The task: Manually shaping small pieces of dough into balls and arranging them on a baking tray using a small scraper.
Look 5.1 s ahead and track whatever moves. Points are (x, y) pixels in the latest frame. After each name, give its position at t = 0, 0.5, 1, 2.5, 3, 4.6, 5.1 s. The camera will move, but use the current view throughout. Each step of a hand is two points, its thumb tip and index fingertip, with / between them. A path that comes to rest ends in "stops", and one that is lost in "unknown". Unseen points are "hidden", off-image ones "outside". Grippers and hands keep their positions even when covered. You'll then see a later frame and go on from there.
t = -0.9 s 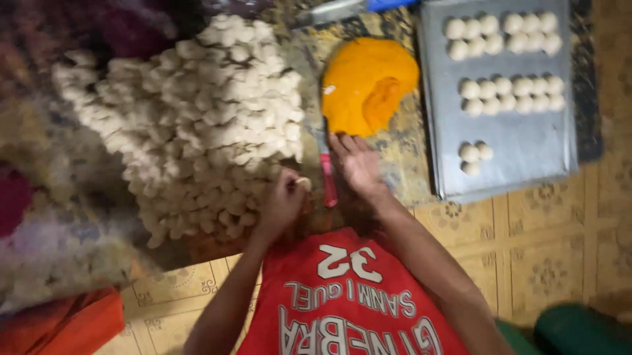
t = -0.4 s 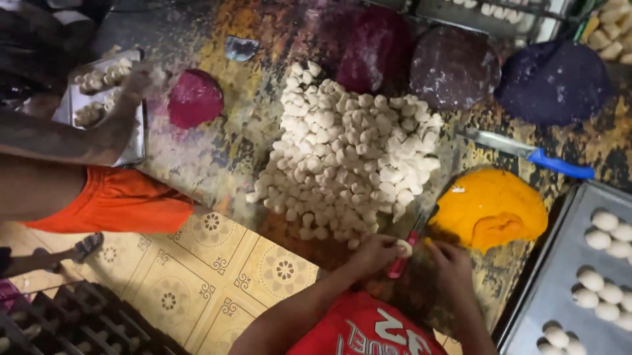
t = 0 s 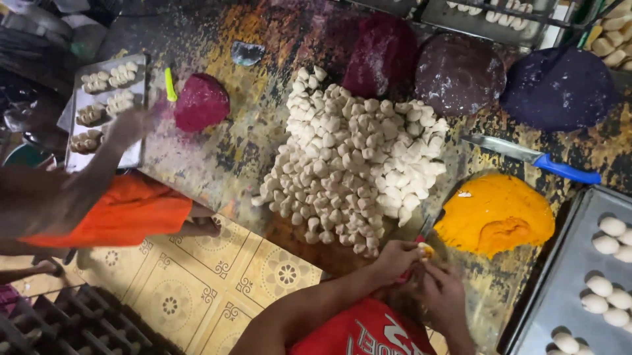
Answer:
small white dough ball: (424, 250) (430, 267) (436, 275) (438, 277) outside hidden outside
pinch of orange filling: (429, 250) (421, 268) hidden hidden hidden hidden hidden
left hand: (424, 250)/(426, 250) (412, 277)/(423, 271) (434, 285)/(441, 278) (450, 270)/(455, 256) (510, 332)/(519, 328) (442, 153)/(445, 142) (440, 206)/(438, 196)
right hand: (427, 275)/(424, 264) (427, 276)/(433, 267) (440, 284)/(443, 275) (467, 284)/(474, 272) outside outside (487, 246)/(498, 235)

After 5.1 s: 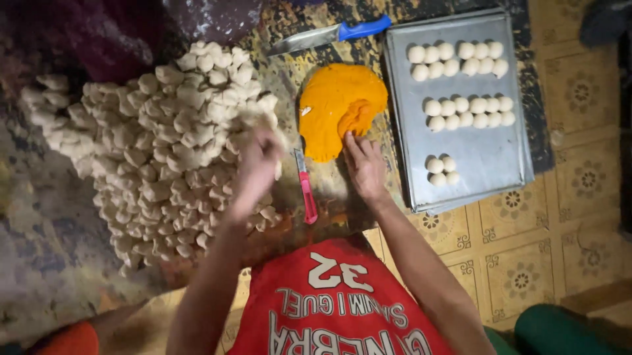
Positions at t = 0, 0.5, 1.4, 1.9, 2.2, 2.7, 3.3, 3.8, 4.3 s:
small white dough ball: (267, 124) (327, 198) (347, 188) (354, 198) (354, 198) (354, 197) (478, 161) (468, 164) (468, 164)
pinch of orange filling: hidden (350, 167) (347, 192) hidden hidden hidden hidden hidden hidden
left hand: (282, 148)/(275, 140) (335, 201)/(329, 195) (347, 199)/(343, 182) (355, 198)/(356, 191) (358, 202)/(362, 193) (353, 193)/(354, 173) (387, 180)/(388, 174) (256, 79)/(251, 70) (319, 176)/(312, 160)
right hand: (345, 150)/(347, 135) (348, 165)/(351, 162) (348, 193)/(350, 182) (359, 201)/(355, 198) (357, 201)/(355, 196) (365, 193)/(366, 183) (474, 164)/(483, 154) (399, 189)/(399, 184) (359, 153)/(361, 139)

